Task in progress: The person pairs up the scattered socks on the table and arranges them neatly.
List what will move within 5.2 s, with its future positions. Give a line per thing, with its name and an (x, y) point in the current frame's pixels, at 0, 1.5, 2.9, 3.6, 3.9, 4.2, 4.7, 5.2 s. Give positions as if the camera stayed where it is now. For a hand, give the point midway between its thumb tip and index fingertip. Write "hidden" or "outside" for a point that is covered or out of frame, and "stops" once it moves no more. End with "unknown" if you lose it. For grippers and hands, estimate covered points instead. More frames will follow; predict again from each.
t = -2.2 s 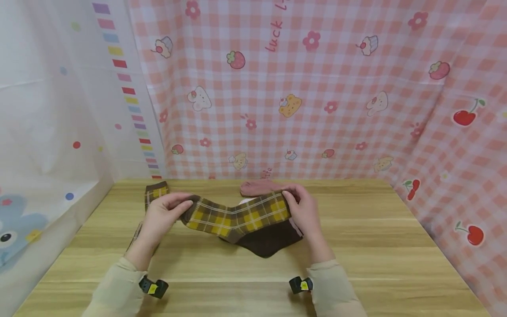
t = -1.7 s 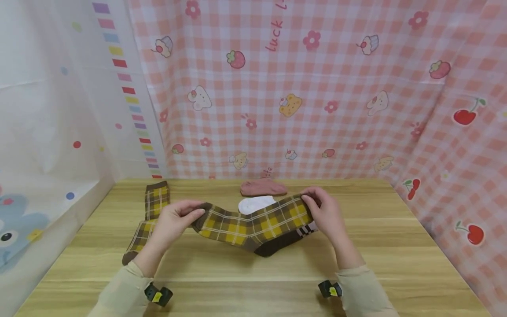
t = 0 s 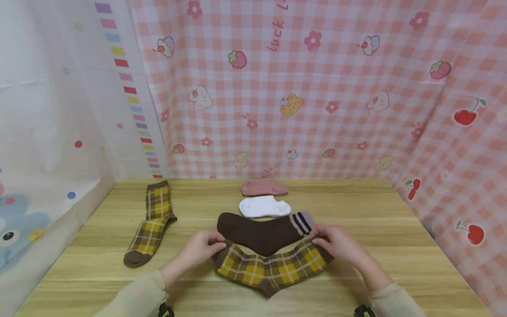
left hand: (226, 241) (222, 232) (205, 222) (190, 215) (184, 212) (182, 212) (177, 214) (173, 218)
right hand: (307, 236) (305, 234) (283, 222) (269, 220) (265, 219) (259, 219) (252, 217) (248, 213)

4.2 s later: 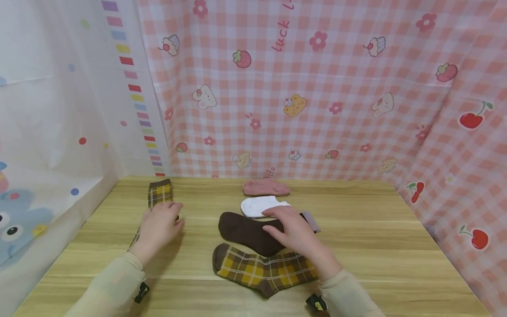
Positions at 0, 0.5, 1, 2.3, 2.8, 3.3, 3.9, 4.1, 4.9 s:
yellow and brown plaid sock: (159, 198) (159, 198) (161, 212) (173, 191) (188, 184) (191, 201) (186, 234) (185, 239) (179, 250)
left hand: (184, 210) (179, 212) (175, 217) (173, 177) (187, 165) (195, 185) (190, 212) (190, 217) (187, 231)
right hand: (261, 219) (254, 217) (250, 212) (254, 204) (258, 201) (254, 203) (242, 209) (238, 212) (231, 219)

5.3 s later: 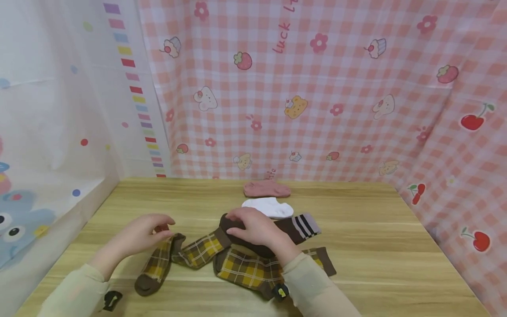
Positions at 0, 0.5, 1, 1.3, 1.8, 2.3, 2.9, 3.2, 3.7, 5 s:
left hand: (177, 226) (159, 231) (152, 241) (150, 254) (151, 263) (154, 266) (155, 266) (152, 264) (144, 257) (135, 232)
right hand: (228, 221) (223, 224) (222, 227) (222, 229) (222, 231) (221, 231) (220, 229) (218, 227) (219, 221) (228, 213)

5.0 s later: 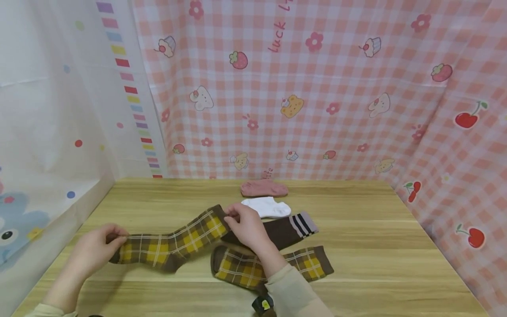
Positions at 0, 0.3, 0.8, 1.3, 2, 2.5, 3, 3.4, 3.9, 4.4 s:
yellow and brown plaid sock: (173, 247) (178, 241) (187, 232) (204, 227) (236, 225) (252, 230) (266, 242) (270, 255) (269, 267) (269, 268)
left hand: (131, 233) (136, 226) (145, 217) (163, 211) (194, 207) (210, 209) (225, 219) (231, 231) (233, 239) (232, 236)
right hand: (225, 213) (230, 210) (244, 203) (262, 200) (291, 198) (307, 203) (323, 217) (328, 229) (323, 237) (320, 239)

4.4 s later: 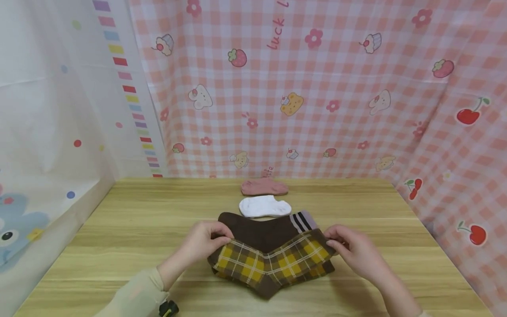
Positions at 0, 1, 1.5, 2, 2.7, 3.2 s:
left hand: (232, 235) (232, 244) (231, 243) (231, 239) (256, 282) (254, 291)
right hand: (320, 238) (320, 244) (323, 252) (324, 250) (302, 265) (300, 273)

